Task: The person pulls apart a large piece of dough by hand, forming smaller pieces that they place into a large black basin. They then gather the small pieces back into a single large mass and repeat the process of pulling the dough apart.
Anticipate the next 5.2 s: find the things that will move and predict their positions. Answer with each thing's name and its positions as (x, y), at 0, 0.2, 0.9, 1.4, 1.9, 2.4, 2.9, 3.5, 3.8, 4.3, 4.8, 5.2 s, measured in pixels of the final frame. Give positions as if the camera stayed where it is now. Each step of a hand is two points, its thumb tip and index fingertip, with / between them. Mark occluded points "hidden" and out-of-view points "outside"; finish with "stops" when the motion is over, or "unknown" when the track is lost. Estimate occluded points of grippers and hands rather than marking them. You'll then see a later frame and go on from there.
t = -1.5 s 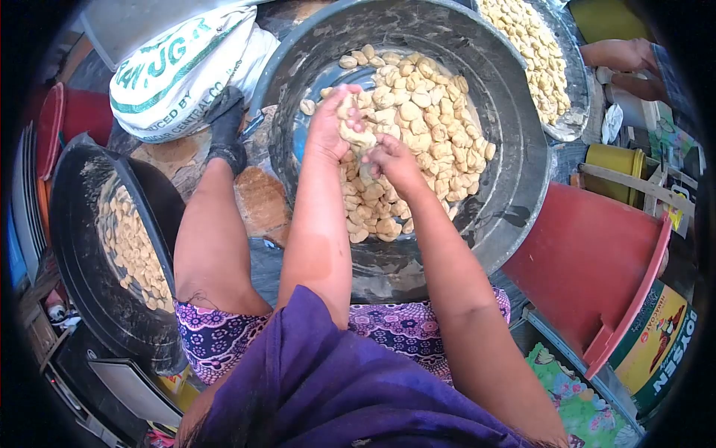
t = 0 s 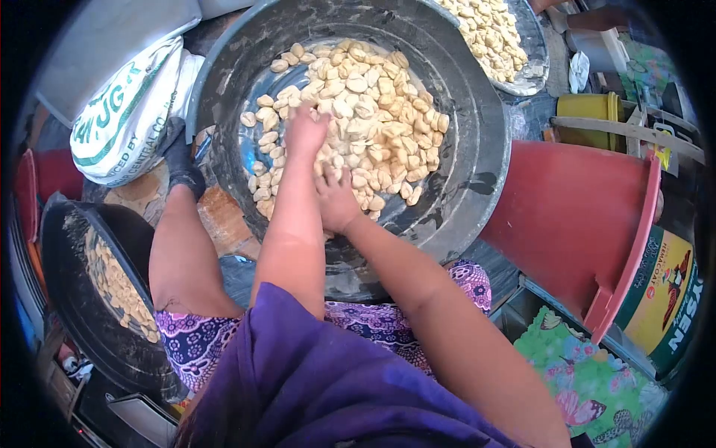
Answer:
large clump of dough: hidden hidden (357, 132) (373, 134) (389, 128) (366, 137) (393, 167) stops
small lump of dough: hidden hidden hidden hidden hidden hidden (336, 174) (369, 117) (403, 141) (384, 124) (295, 97) (359, 104)
left hand: (326, 115)/(310, 104) (363, 149)/(350, 127) (314, 114)/(288, 113) (357, 120)/(335, 124) (370, 95)/(378, 109) (307, 119)/(344, 124) (328, 147)/(344, 150) (336, 74)/(355, 76) (407, 129)/(404, 105) (361, 102)/(376, 91) (272, 77)/(281, 74) (374, 121)/(380, 108)
right hand: (317, 200)/(316, 169) (373, 179)/(372, 150) (420, 156)/(439, 152) (418, 137)/(396, 148) (413, 116)/(391, 115) (415, 162)/(427, 154) (343, 170)/(359, 148) (374, 158)/(377, 125) (424, 147)/(436, 108) (368, 149)/(388, 106) (462, 107)/(458, 97) (452, 111)/(446, 94)

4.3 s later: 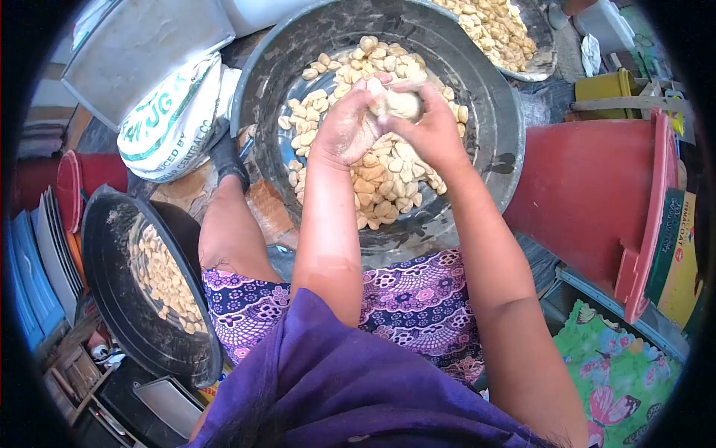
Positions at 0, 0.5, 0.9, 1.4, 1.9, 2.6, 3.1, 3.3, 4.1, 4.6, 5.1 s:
small lump of dough: (393, 103) (323, 91) (372, 91) (408, 91) (329, 109) hidden hidden hidden hidden hidden hidden
small lump of dough: hidden hidden hidden hidden hidden (359, 127) (382, 80) (383, 99) (387, 90) (311, 86) hidden
left hand: (372, 88)/(383, 79) (305, 77)/(311, 74) (385, 102)/(390, 94) (402, 93)/(402, 82) (322, 95)/(337, 88) (371, 134)/(353, 132) (381, 92)/(385, 74) (381, 109)/(381, 78) (376, 93)/(393, 81) (299, 72)/(310, 67) (378, 111)/(374, 112)
right hand: (383, 123)/(394, 90) (453, 82)/(451, 77) (445, 87)/(441, 76) (425, 86)/(425, 81) (433, 88)/(432, 95) (414, 118)/(410, 113) (391, 109)/(392, 82) (386, 111)/(393, 87) (417, 82)/(407, 77) (438, 110)/(426, 101) (407, 158)/(407, 140)

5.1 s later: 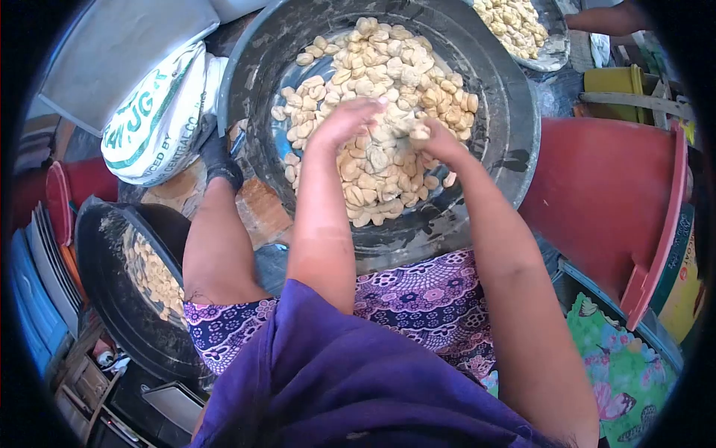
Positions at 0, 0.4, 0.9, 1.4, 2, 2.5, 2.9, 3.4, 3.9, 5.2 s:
small lump of dough: (405, 127) (452, 128) (439, 137) (431, 141) (408, 132) hidden hidden hidden hidden hidden
small lump of dough: hidden hidden hidden hidden hidden hidden hidden (456, 128) (415, 126) hidden
left hand: (383, 103)/(378, 102) (434, 99)/(449, 97) (434, 107)/(446, 108) (431, 93)/(445, 107) (406, 83)/(417, 101) (407, 132)/(394, 134) (418, 147)/(424, 130) (464, 124)/(473, 105) (451, 86)/(429, 79) (433, 180)/(406, 164)
right hand: (414, 151)/(413, 131) (456, 134)/(458, 114) (463, 121)/(453, 110) (444, 144)/(435, 110) (469, 112)/(467, 100) (463, 122)/(459, 113) (465, 130)/(467, 114) (462, 143)/(464, 94) (513, 148)/(489, 101) (433, 135)/(429, 129)

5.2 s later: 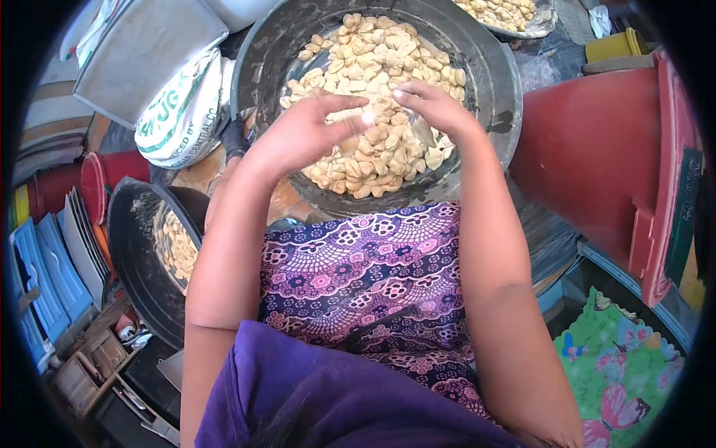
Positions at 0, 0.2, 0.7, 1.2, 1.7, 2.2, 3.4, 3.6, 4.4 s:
large clump of dough: (372, 96) (372, 96) (372, 96) (372, 96) (372, 96) (372, 96) (335, 59) (347, 128) (327, 120)
small lump of dough: hidden (429, 129) (364, 93) (373, 96) (448, 68) hidden hidden hidden hidden
left hand: (367, 115)/(357, 114) (362, 126)/(346, 115) (348, 103)/(333, 75) (363, 88)/(368, 82) (346, 99)/(353, 100) (330, 129)/(315, 129) (221, 23)/outside (262, 73)/(357, 59) (244, 87)/(331, 70)
right hand: (395, 95)/(399, 94) (418, 138)/(430, 135) (372, 96)/(364, 84) (378, 98)/(371, 73) (447, 47)/(442, 46) (370, 106)/(397, 106) outside (389, 93)/(391, 69) (391, 79)/(397, 53)

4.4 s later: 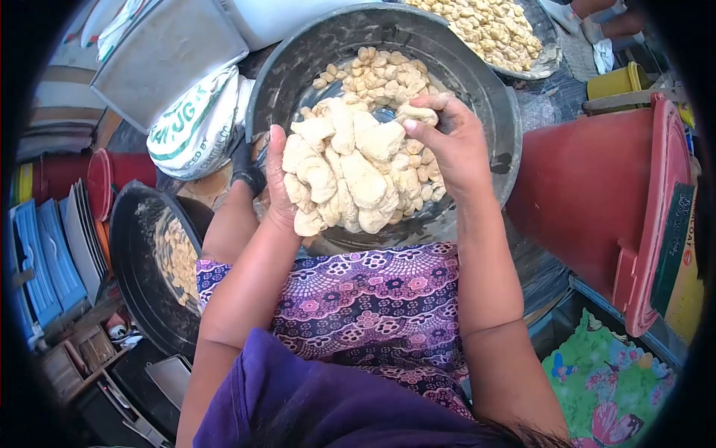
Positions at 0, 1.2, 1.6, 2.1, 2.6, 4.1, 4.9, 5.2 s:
large clump of dough: (347, 166) (355, 174) (353, 195) (343, 190) (329, 190) (323, 186) (340, 194) (337, 195)
small torn piece of dough: hidden hidden hidden hidden hidden hidden (391, 140) (439, 105)
left hand: (270, 122)/(350, 113) (322, 149)/(359, 132) (318, 175)/(364, 158) (296, 166)/(346, 146) (282, 168)/(337, 142) (283, 171)/(338, 124) (313, 176)/(360, 147) (311, 174)/(360, 143)
right hand: (404, 129)/(412, 103) (422, 117)/(435, 85) (388, 179)/(371, 134) (398, 127)/(390, 112) (421, 111)/(405, 97) (366, 154)/(357, 135) (376, 145)/(371, 126) (463, 97)/(468, 83)

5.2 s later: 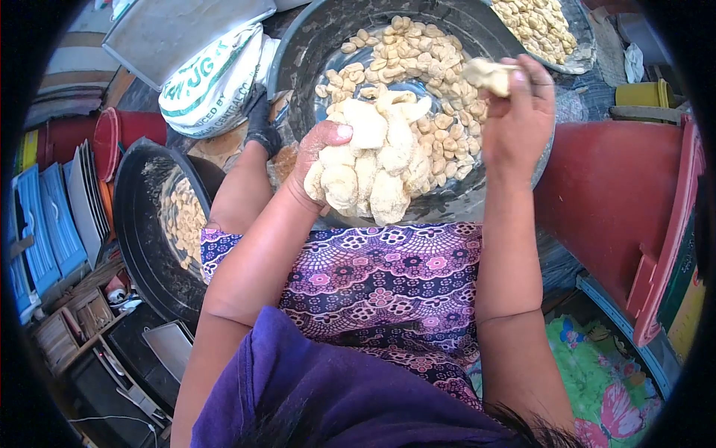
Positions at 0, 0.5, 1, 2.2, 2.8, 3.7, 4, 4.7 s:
large clump of dough: (369, 157) (370, 171) (364, 164) (336, 156) (364, 136) (362, 135) (366, 134) (369, 142)
small torn piece of dough: hidden hidden hidden hidden (426, 104) (511, 79) (496, 105) hidden
left hand: (348, 127)/(402, 103) (338, 143)/(403, 122) (333, 133)/(403, 113) (288, 135)/(381, 99) (338, 79)/(391, 88) (352, 108)/(387, 87) (354, 99)/(387, 90) (357, 106)/(390, 96)
right hand: (516, 73)/(522, 59) (427, 105)/(415, 88) (426, 108)/(433, 63) (441, 103)/(384, 73) (396, 124)/(405, 88) (526, 72)/(507, 56) (508, 76)/(477, 70) (537, 69)/(514, 56)

